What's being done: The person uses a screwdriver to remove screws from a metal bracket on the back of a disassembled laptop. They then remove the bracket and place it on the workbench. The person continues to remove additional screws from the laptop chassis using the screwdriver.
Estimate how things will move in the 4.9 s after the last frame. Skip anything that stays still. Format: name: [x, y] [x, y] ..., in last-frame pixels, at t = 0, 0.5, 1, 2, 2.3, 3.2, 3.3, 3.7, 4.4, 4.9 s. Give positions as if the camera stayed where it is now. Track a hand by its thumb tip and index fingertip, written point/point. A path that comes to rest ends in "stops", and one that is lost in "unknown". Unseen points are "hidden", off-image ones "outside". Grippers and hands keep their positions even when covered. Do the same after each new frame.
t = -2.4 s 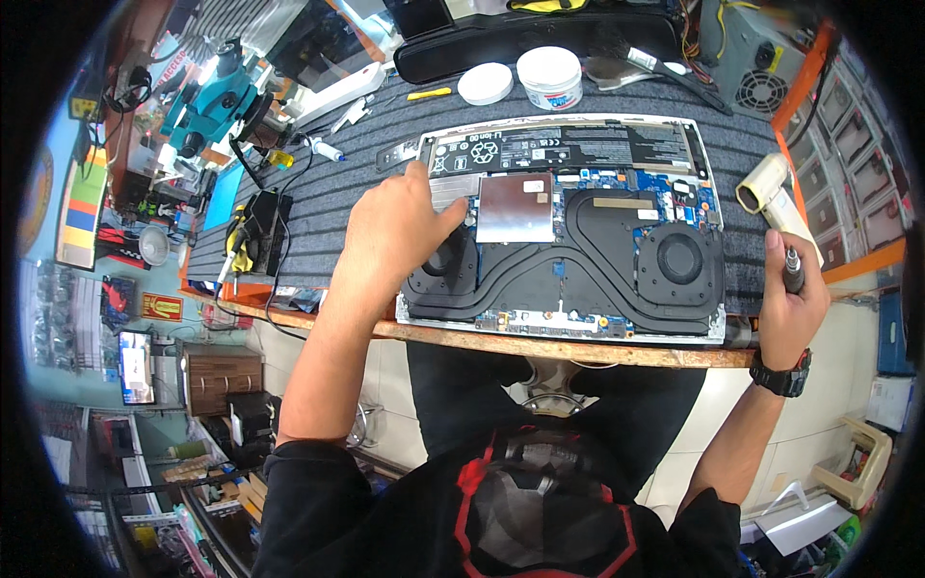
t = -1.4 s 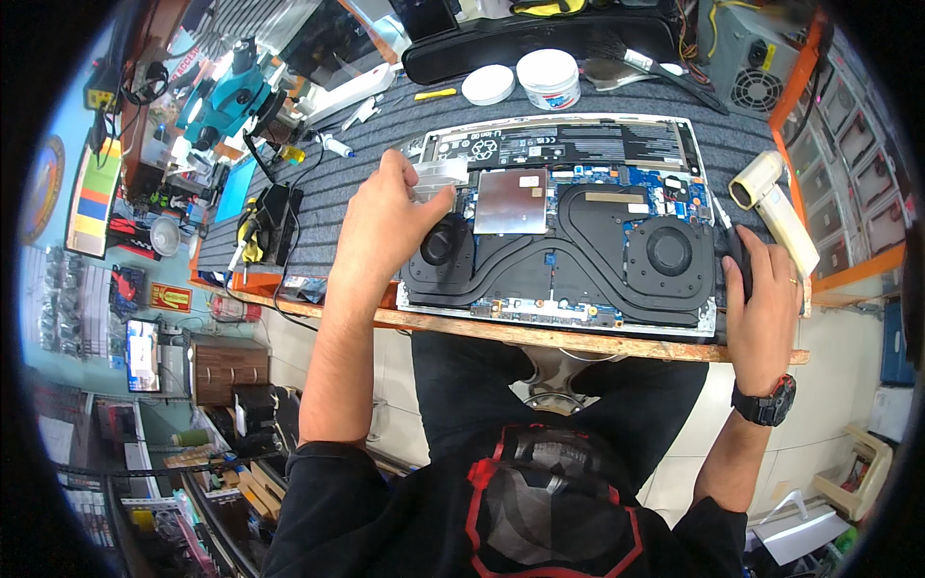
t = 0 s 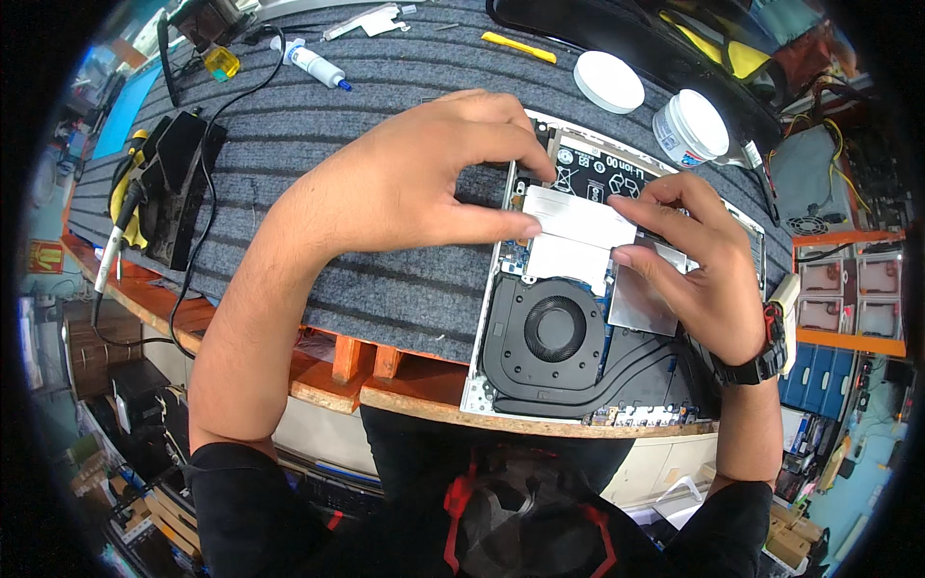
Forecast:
ribbed silver metal bracket: [575, 233] [565, 231] [563, 235] [573, 234] [578, 235] [561, 234] [561, 235] [556, 242] [573, 260] [573, 260]
black-handled screwdriver: hidden hidden hidden hidden hidden hidden hidden hidden [760, 369] [805, 362]
left hand: [521, 230]/[540, 175] [524, 255]/[548, 184] [526, 260]/[542, 186] [506, 274]/[543, 193] [505, 276]/[542, 195] [514, 270]/[542, 191] [516, 269]/[541, 190] [515, 276]/[539, 208] [488, 158]/[494, 125] [435, 180]/[431, 160]
right hand: [628, 260]/[624, 206] [625, 257]/[617, 205] [622, 257]/[612, 208] [670, 221]/[651, 196] [665, 237]/[642, 225] [675, 244]/[645, 227] [673, 243]/[644, 226] [636, 269]/[599, 236] [760, 387]/[772, 358] [807, 387]/[813, 365]

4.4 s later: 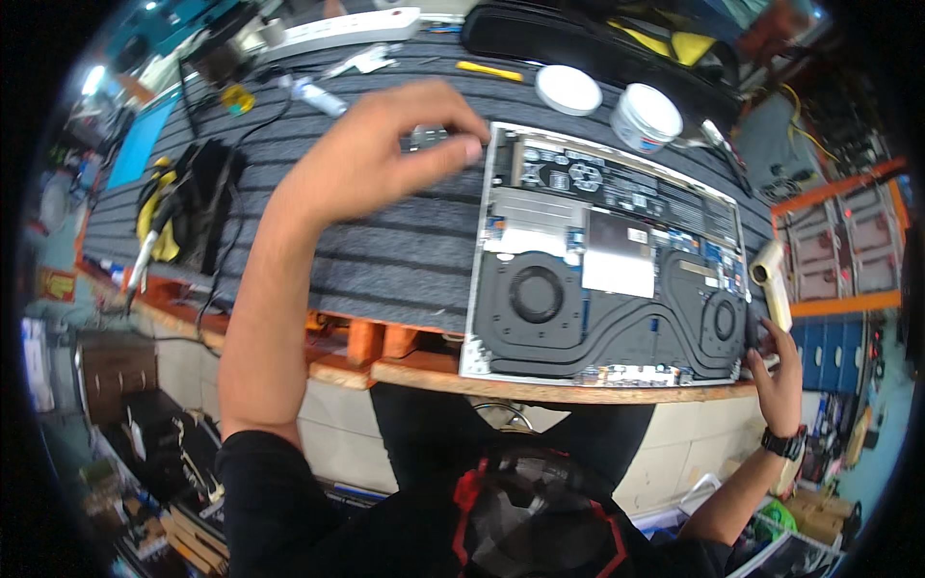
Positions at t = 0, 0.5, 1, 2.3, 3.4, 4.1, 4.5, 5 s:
black-handled screwdriver: [756, 335] [800, 319] [702, 258] [644, 227] [577, 211] [498, 239] [517, 222] hidden
tiny screw: hidden hidden hidden [518, 221] [490, 259] [476, 261] [482, 264] hidden
left hand: [465, 163]/[468, 138] [428, 189]/[423, 174] [447, 183]/[445, 172] [509, 214]/[517, 207] [472, 234]/[506, 233] [471, 234]/[492, 237] [475, 231]/[500, 234] [487, 229]/[491, 221]
right hand: [759, 353]/[766, 323] [805, 342]/[809, 322] [762, 283]/[755, 240] [676, 251]/[715, 178] [595, 231]/[584, 193] [492, 237]/[526, 186] [516, 237]/[533, 185] [554, 229]/[519, 199]

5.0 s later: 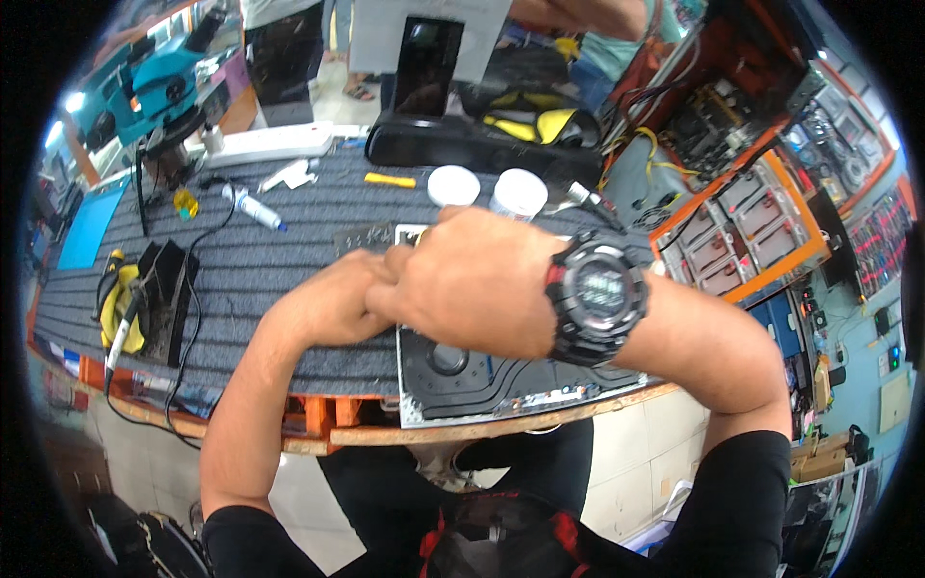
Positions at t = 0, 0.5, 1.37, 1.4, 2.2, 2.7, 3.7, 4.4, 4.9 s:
black-handled screwdriver: hidden hidden [432, 296] [432, 297] [451, 258] [453, 207] [450, 193] [423, 235] [416, 237]
tiny screw: hidden hidden hidden hidden hidden [355, 200] [362, 198] [396, 284] [393, 285]
left hand: [401, 312]/[403, 306] [393, 313]/[410, 308] [335, 245]/[333, 239] [334, 245]/[333, 239] [338, 233]/[335, 227] [341, 193]/[358, 192] [349, 191]/[369, 195] [338, 180]/[364, 180] [340, 181]/[367, 184]
right hand: [447, 303]/[420, 286] [428, 311]/[416, 286] [461, 286]/[441, 263] [461, 288]/[440, 266] [468, 261]/[462, 226] [474, 221]/[478, 195] [470, 206]/[470, 178] [436, 248]/[418, 220] [425, 246]/[407, 223]

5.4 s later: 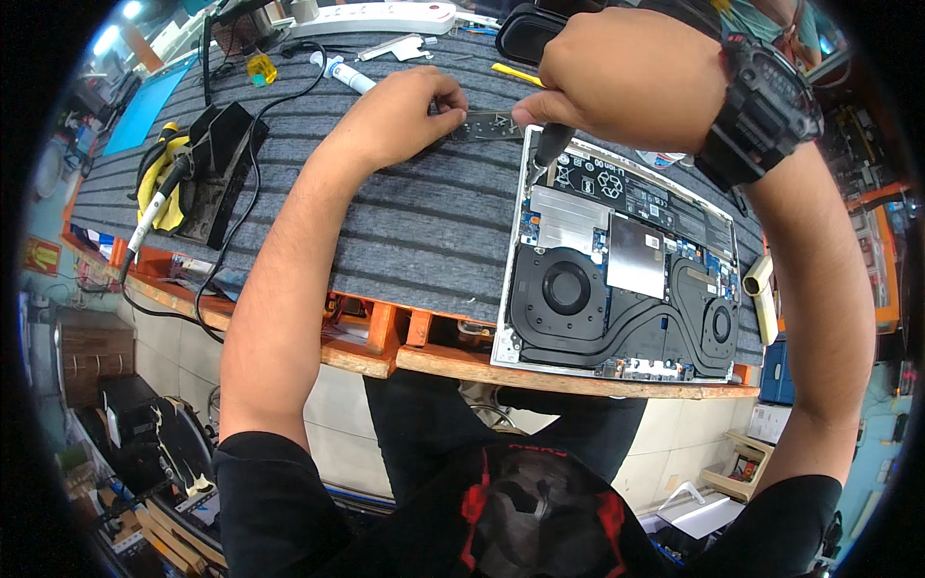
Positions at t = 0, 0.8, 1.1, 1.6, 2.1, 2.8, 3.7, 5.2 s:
black-handled screwdriver: [552, 142] [548, 147] [547, 156] [547, 154] [544, 151] [562, 113] [572, 26] [754, 162]
tiny screw: hidden hidden hidden hidden hidden hidden [466, 39] [696, 162]
left hand: [462, 118]/[456, 108] [452, 140]/[452, 127] [454, 125]/[453, 109] [462, 114]/[464, 101] [467, 110]/[466, 98] [470, 96]/[472, 84] [418, 33]/[443, 34] [548, 317]/[577, 235]
right hand: [568, 106]/[580, 87] [557, 114]/[582, 103] [575, 125]/[575, 108] [571, 115]/[572, 97] [564, 116]/[572, 102] [584, 112]/[584, 95] [648, 25]/[632, 4] [768, 183]/[765, 151]

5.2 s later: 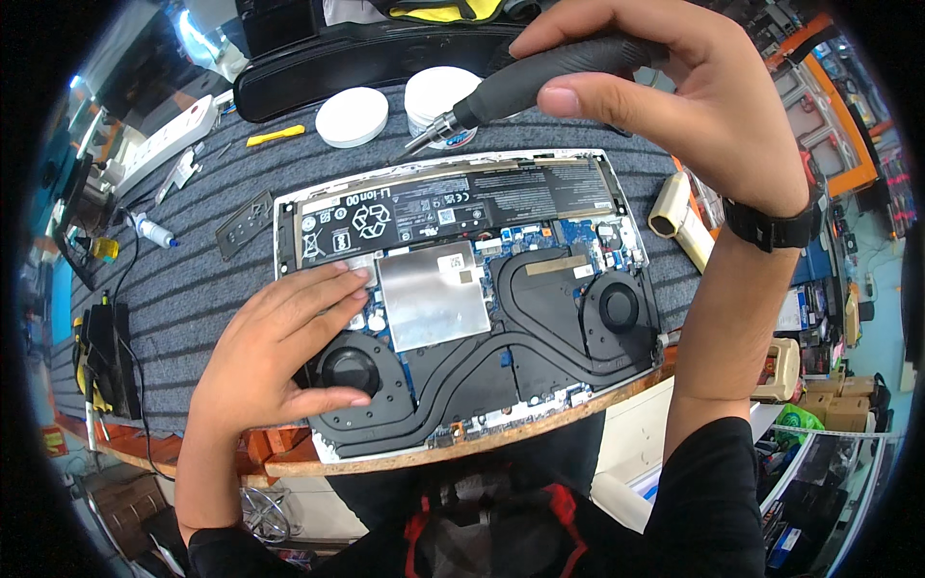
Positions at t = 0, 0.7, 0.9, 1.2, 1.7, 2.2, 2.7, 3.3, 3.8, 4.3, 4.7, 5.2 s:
black-handled screwdriver: [520, 82] [524, 69] [527, 68] [514, 72] [506, 119] [417, 164] [414, 170] [352, 209] [375, 205] [395, 190] [406, 179] [415, 175]
tiny screw: [393, 160] [393, 134] [404, 129] [426, 124] [408, 211] [358, 247] [359, 250] [350, 264] [363, 268] [380, 259] [388, 252] hidden
left hand: [366, 400]/[358, 301] [363, 414]/[345, 307] [363, 414]/[346, 308] [360, 416]/[344, 304] [370, 417]/[360, 303] [382, 422]/[369, 294] [382, 425]/[368, 294] [381, 408]/[366, 287] [388, 387]/[372, 280] [389, 388]/[372, 280] [389, 387]/[372, 280] [277, 259]/[261, 214]
right hand: [561, 103]/[544, 48] [579, 81]/[573, 11] [586, 84]/[583, 9] [579, 73]/[564, 4] [540, 127]/[521, 56] [450, 178]/[406, 53] [448, 178]/[413, 70] [379, 178]/[322, 151] [351, 179]/[363, 124] [390, 154]/[418, 110] [405, 137]/[412, 99] [428, 144]/[433, 97]

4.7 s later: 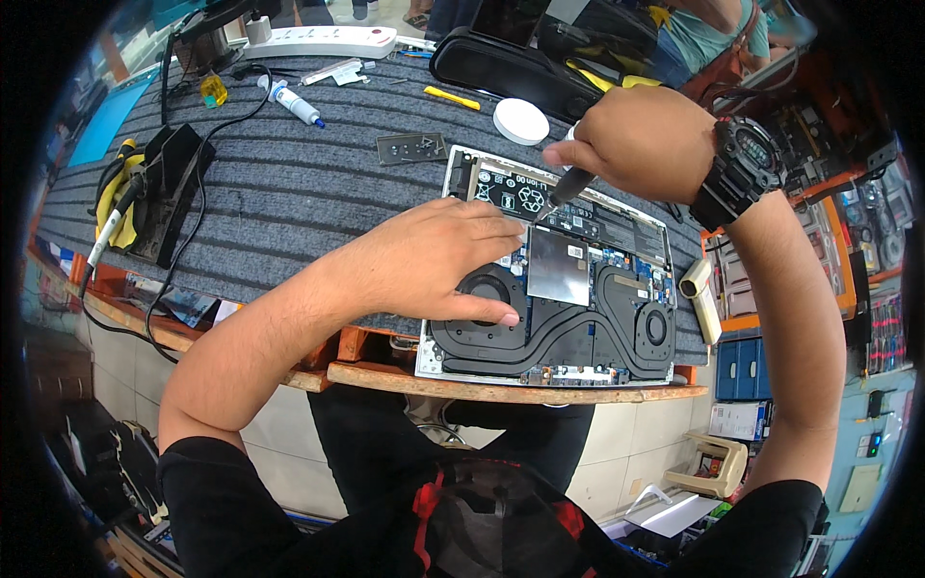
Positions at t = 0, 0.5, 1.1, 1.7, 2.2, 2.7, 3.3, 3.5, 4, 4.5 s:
black-handled screwdriver: [571, 184] [574, 184] [579, 173] [578, 181] [571, 191] [568, 193] [559, 187] [593, 165] [726, 325] [706, 339]
left hand: [505, 322]/[518, 239] [475, 184]/[470, 146] [387, 138]/[391, 123] [380, 166]/[378, 157] [379, 164]/[375, 155] [379, 158]/[375, 149] [375, 165]/[373, 157] [381, 174]/[383, 164] [408, 214]/[410, 197] [306, 93]/[320, 73]
right hand: [589, 159]/[597, 139] [596, 170]/[608, 144] [572, 169]/[594, 158] [566, 176]/[595, 163] [588, 176]/[594, 153] [590, 180]/[592, 153] [567, 185]/[588, 168] [608, 162]/[614, 136] [735, 339]/[728, 327] [709, 351]/[706, 340]

